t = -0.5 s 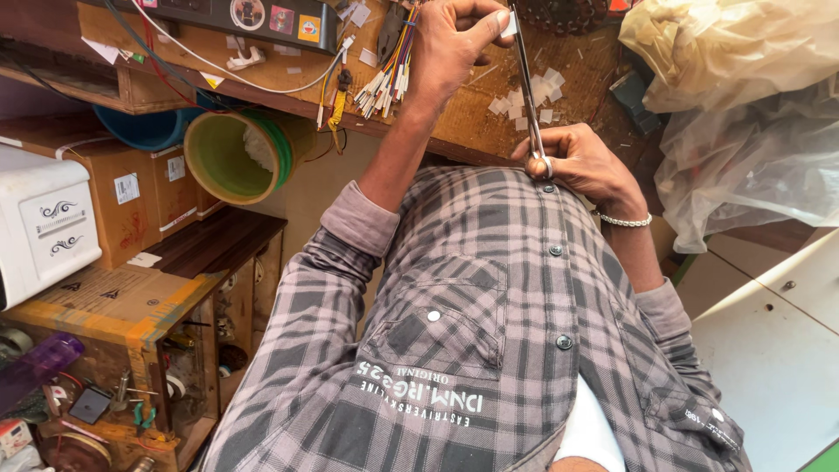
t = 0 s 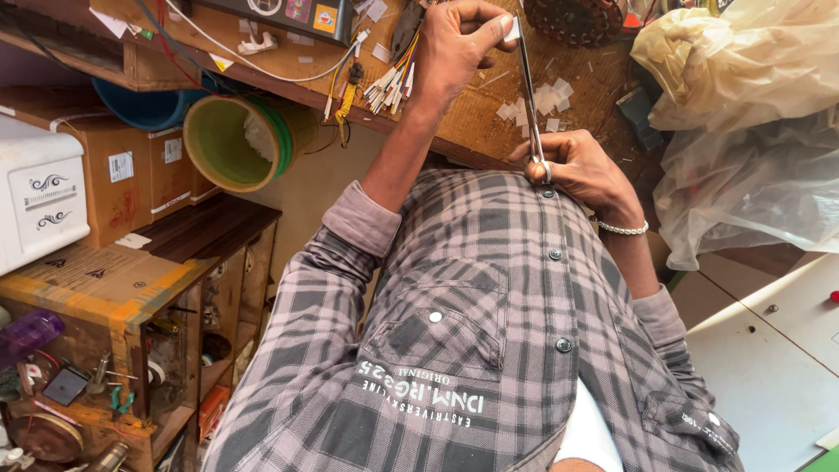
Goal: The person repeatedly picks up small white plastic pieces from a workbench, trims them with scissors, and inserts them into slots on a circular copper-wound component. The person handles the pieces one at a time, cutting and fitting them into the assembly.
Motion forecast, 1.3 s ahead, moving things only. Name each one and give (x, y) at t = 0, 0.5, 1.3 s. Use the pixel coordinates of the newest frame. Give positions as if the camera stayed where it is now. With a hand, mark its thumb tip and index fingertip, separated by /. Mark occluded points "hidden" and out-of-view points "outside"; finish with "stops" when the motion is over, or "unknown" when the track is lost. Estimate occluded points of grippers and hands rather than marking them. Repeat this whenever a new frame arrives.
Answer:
small white plastic piece: (511, 33) (503, 39) (484, 37)
left hand: (506, 19)/(510, 23) (498, 26)/(501, 30) (479, 24)/(480, 29)

